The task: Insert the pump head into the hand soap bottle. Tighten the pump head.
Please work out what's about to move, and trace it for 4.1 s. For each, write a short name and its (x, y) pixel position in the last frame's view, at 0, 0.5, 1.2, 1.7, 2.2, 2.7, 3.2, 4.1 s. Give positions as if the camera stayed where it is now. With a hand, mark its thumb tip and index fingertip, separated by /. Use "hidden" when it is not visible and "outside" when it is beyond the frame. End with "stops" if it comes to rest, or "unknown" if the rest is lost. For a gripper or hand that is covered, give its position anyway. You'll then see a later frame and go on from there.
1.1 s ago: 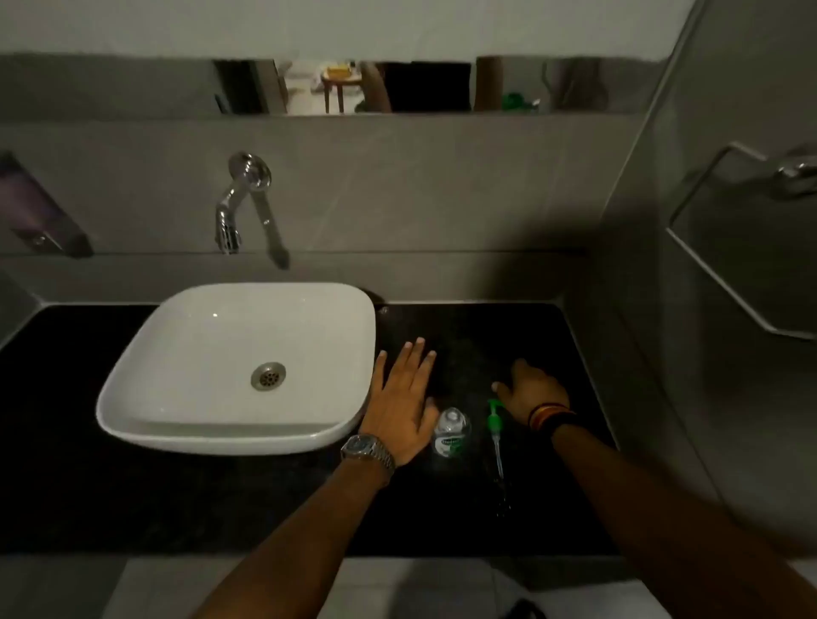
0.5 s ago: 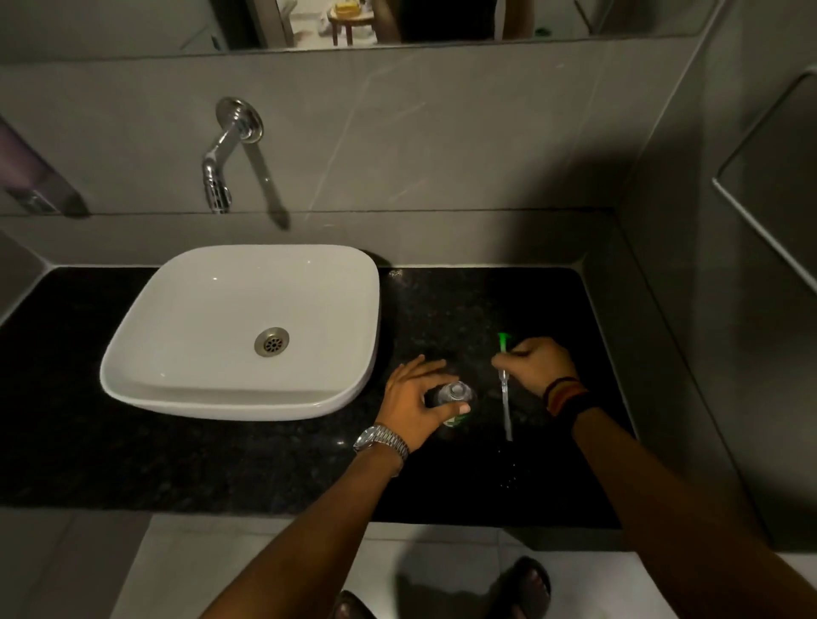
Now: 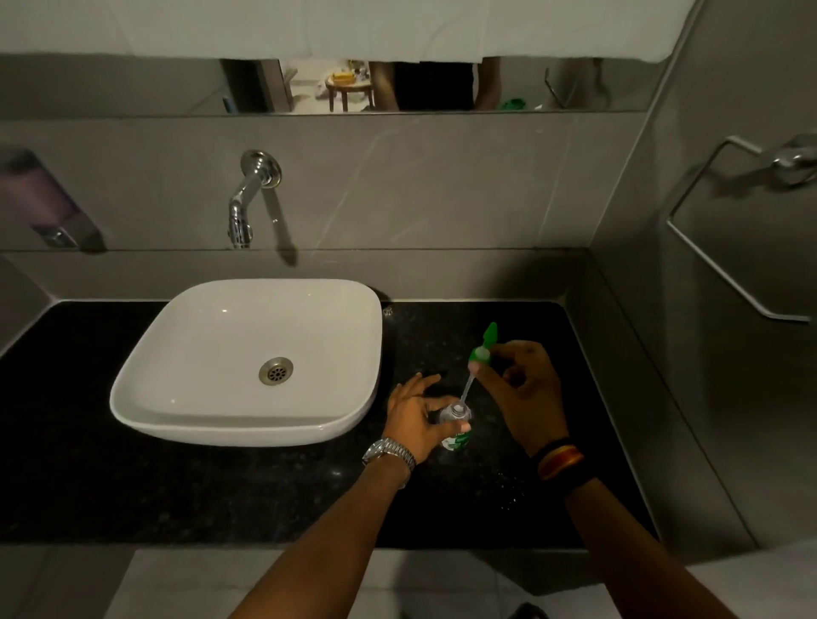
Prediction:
green pump head with tube: (483, 350) (463, 397) (459, 401) (458, 396) (463, 395) (459, 401) (458, 400) (463, 407)
right hand: (473, 363)/(485, 354) (449, 414)/(472, 400) (466, 416)/(469, 409) (448, 418)/(470, 405) (448, 413)/(459, 396) (448, 414)/(466, 403) (450, 415)/(460, 393) (468, 405)/(456, 413)

